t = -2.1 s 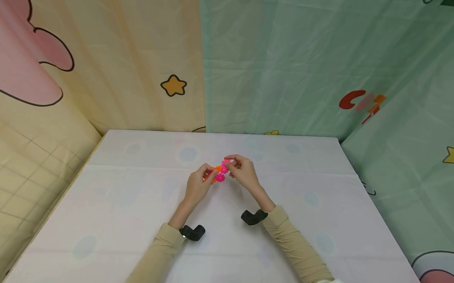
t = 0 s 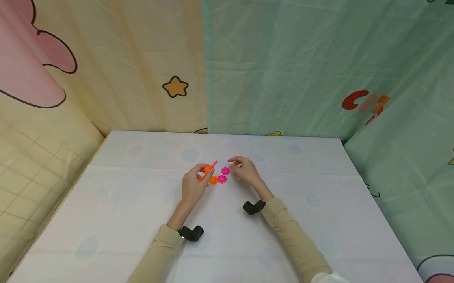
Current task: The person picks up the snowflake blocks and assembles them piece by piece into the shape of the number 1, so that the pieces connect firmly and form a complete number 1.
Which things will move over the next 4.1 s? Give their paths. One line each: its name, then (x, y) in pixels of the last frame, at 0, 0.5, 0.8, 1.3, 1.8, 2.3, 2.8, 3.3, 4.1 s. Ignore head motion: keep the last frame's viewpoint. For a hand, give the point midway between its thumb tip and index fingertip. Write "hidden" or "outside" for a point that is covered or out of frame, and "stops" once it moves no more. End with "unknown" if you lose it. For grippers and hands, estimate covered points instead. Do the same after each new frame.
pink snowflake block: (214, 164) (212, 164) (213, 164) (212, 163) (212, 164) (214, 164) (219, 165) (221, 166) (223, 167)
pink snowflake block: (226, 171) (224, 170) (225, 170) (225, 170) (227, 170) (230, 170) (233, 165) (232, 162) (228, 159)
left hand: (210, 170) (210, 168) (210, 168) (209, 167) (209, 167) (210, 167) (215, 168) (219, 170) (220, 171)
right hand: (228, 165) (223, 167) (221, 170) (221, 172) (223, 172) (228, 169) (231, 165) (230, 160) (226, 157)

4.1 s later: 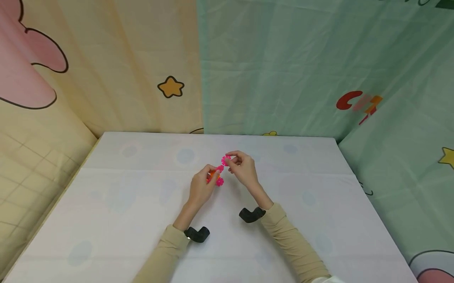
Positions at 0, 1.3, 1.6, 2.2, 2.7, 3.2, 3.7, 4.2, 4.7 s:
orange and pink snowflake block chain: (211, 175) (212, 174) (211, 175) (213, 176) (211, 176) (210, 180) (206, 180) (197, 180) (194, 180)
pink snowflake block: (220, 168) (220, 168) (219, 169) (221, 170) (219, 170) (216, 173) (213, 174) (203, 172) (201, 173)
pink snowflake block: (226, 160) (225, 162) (224, 164) (225, 166) (223, 165) (221, 169) (218, 169) (208, 167) (205, 168)
left hand: (217, 172) (218, 171) (217, 173) (218, 174) (217, 172) (217, 173) (212, 174) (203, 172) (200, 174)
right hand: (224, 158) (224, 160) (223, 161) (224, 164) (223, 162) (222, 166) (222, 168) (220, 177) (216, 184)

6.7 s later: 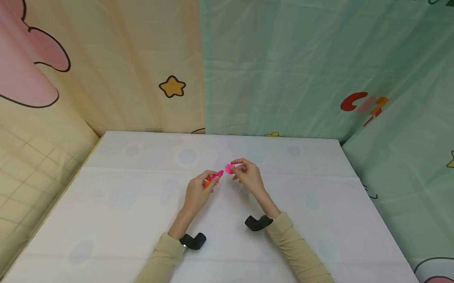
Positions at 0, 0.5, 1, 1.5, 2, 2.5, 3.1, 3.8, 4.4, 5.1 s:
orange and pink snowflake block chain: (206, 183) (209, 182) (210, 182) (210, 182) (209, 182) (211, 182) (211, 184) (204, 183) (193, 178) (190, 177)
pink snowflake block: (214, 177) (216, 177) (216, 177) (215, 177) hidden hidden (214, 180) (208, 177) (196, 170) (194, 169)
pink snowflake block: (220, 174) (223, 174) (222, 174) (222, 174) (222, 174) (221, 175) (221, 176) (213, 173) (201, 167) (199, 165)
pink snowflake block: (230, 168) (229, 166) (228, 168) (228, 167) (227, 169) (227, 170) (227, 172) (218, 169) (206, 161) (204, 161)
left hand: (217, 178) (219, 177) (220, 177) (220, 175) (220, 175) (220, 176) (220, 177) (213, 174) (202, 167) (199, 166)
right hand: (229, 166) (229, 163) (227, 165) (226, 164) (226, 166) (225, 168) (228, 169) (226, 169) (217, 173) (209, 179)

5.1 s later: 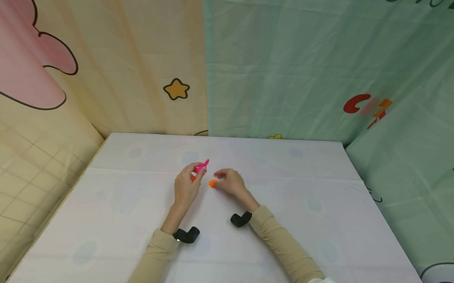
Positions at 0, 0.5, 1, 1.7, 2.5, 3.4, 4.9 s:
orange and pink snowflake block chain: (193, 178) (193, 180) (194, 180) hidden hidden (184, 208) (185, 208)
pink snowflake block: (201, 167) (202, 168) (203, 170) (208, 171) (213, 174) (219, 172) (220, 173)
pink snowflake block: (206, 162) (206, 164) (208, 166) (213, 168) (218, 169) (225, 169) (226, 169)
orange snowflake block: (213, 183) (213, 184) (214, 184) (222, 179) (234, 176) (232, 164) (231, 165)
left hand: (202, 167) (203, 168) (205, 169) (209, 171) (214, 172) (222, 172) (224, 173)
right hand: (211, 181) (211, 184) (213, 184) (218, 179) (232, 174) (232, 161) (229, 163)

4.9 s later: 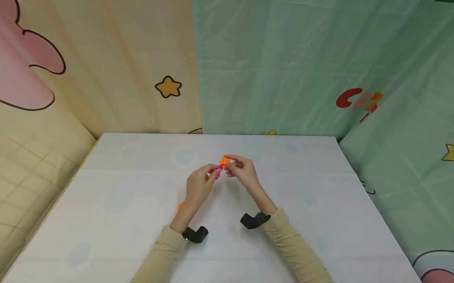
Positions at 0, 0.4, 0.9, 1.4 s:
orange and pink snowflake block chain: (179, 207) (214, 183) (224, 181) (224, 181)
pink snowflake block: hidden (218, 175) (228, 173) (225, 174)
pink snowflake block: (214, 171) (223, 169) (232, 167) (227, 167)
pink snowflake block: (221, 167) (228, 163) (236, 161) (228, 161)
orange snowflake block: (225, 162) (232, 158) (238, 155) (229, 155)
left hand: (218, 170) (216, 171) (218, 190) (218, 188)
right hand: (224, 160) (231, 156) (238, 154) (229, 153)

